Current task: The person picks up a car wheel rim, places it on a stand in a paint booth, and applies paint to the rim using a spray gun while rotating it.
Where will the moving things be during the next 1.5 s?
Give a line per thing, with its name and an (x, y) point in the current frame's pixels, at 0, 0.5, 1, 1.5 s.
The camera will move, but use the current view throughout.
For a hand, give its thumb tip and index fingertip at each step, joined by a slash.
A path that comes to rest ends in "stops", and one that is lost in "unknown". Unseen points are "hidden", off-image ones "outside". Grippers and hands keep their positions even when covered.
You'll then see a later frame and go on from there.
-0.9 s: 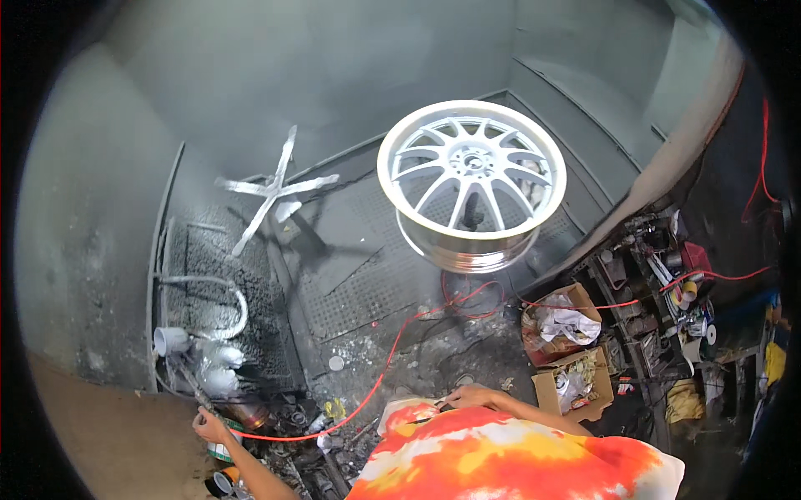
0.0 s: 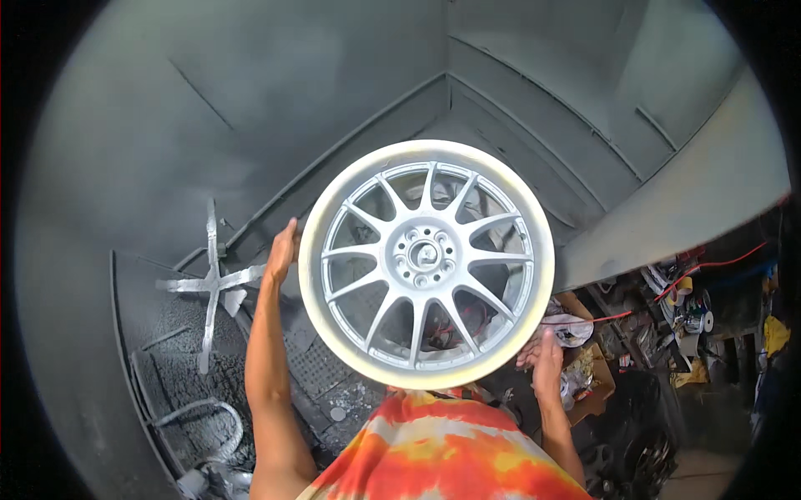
silver car wheel rim: (425, 260) (426, 255) (464, 271) (558, 328)
left hand: (293, 219)/(305, 236) (336, 164)/(335, 192) (333, 134)/(313, 166) (272, 36)/(322, 21)
right hand: (547, 330)/(526, 340) (547, 310)/(528, 314) (554, 370)/(530, 356) (567, 449)/(588, 442)

